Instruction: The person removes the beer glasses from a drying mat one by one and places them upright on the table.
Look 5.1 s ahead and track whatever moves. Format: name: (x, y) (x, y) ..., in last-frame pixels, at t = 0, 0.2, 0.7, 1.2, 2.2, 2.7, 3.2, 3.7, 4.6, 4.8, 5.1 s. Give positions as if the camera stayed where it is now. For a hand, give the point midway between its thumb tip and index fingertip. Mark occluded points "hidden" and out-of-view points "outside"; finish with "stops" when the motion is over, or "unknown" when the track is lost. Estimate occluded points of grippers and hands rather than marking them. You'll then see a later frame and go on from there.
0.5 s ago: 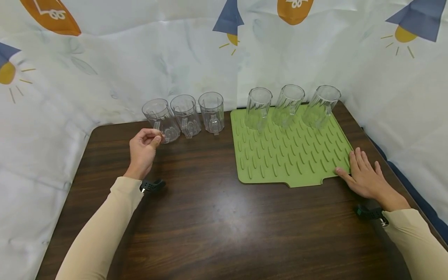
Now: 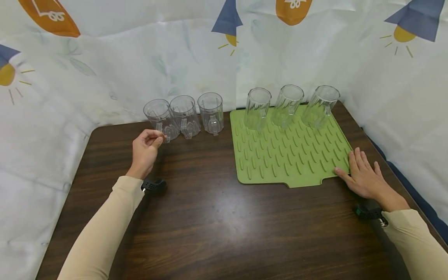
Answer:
left hand: (154, 136) (154, 136) (148, 131) (145, 118) (208, 98) (244, 96) (280, 101) (300, 104) (315, 117) (316, 119) (321, 118)

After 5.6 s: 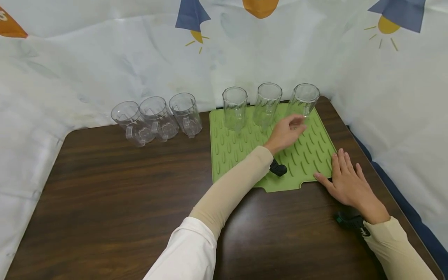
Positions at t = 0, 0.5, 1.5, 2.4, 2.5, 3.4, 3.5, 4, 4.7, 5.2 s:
clear beer mug with handle: (302, 104) (301, 107) (298, 109) (292, 122) (290, 123) (269, 135) (268, 135) (264, 138) (253, 144) (247, 143)
left hand: (301, 121) (300, 125) (292, 129) (277, 144) (273, 146) (252, 158) (250, 158) (244, 161) (232, 168) (228, 168)

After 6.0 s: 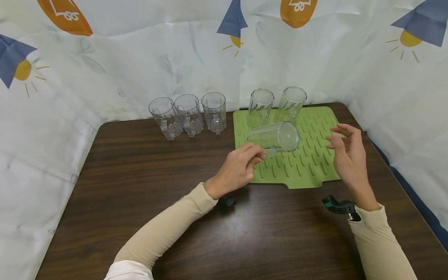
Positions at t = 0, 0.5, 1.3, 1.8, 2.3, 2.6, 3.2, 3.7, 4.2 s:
left hand: (257, 158) (255, 155) (252, 159) (253, 161) (261, 164) (262, 167) (263, 167) (254, 153) (240, 145)
right hand: (331, 128) (318, 129) (296, 140) (295, 140) (289, 145) (288, 146) (288, 145) (293, 142) (297, 141)

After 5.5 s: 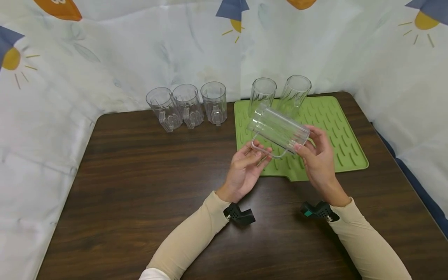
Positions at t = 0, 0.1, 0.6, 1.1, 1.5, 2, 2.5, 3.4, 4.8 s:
clear beer mug with handle: (279, 128) (279, 128) (276, 129) (274, 131) (273, 129) (269, 128) (266, 128) (242, 132) (182, 138)
left hand: (254, 150) (254, 150) (251, 149) (250, 151) (249, 150) (245, 148) (242, 148) (223, 154) (167, 159)
right hand: (296, 135) (295, 136) (292, 138) (291, 139) (299, 130) (315, 123) (331, 126) (335, 147) (335, 155)

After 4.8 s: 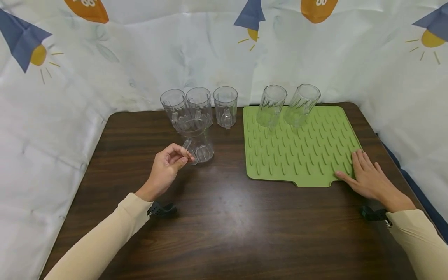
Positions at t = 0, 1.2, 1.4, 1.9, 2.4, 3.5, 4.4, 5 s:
clear beer mug with handle: (195, 138) (176, 141) (175, 141) (170, 139) (169, 138) (173, 138) stops
left hand: (180, 158) (165, 162) (163, 162) (159, 160) (159, 160) (152, 154) (156, 132) (192, 127)

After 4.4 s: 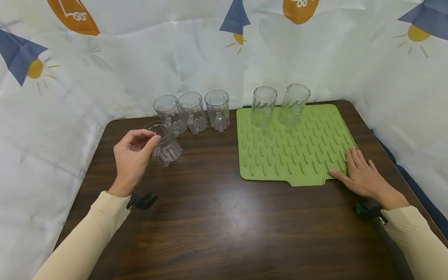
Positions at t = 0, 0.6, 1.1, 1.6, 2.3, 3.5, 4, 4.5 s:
left hand: (146, 136) (181, 130) (208, 121) (232, 115) (254, 111) (285, 117) (287, 117) (291, 117)

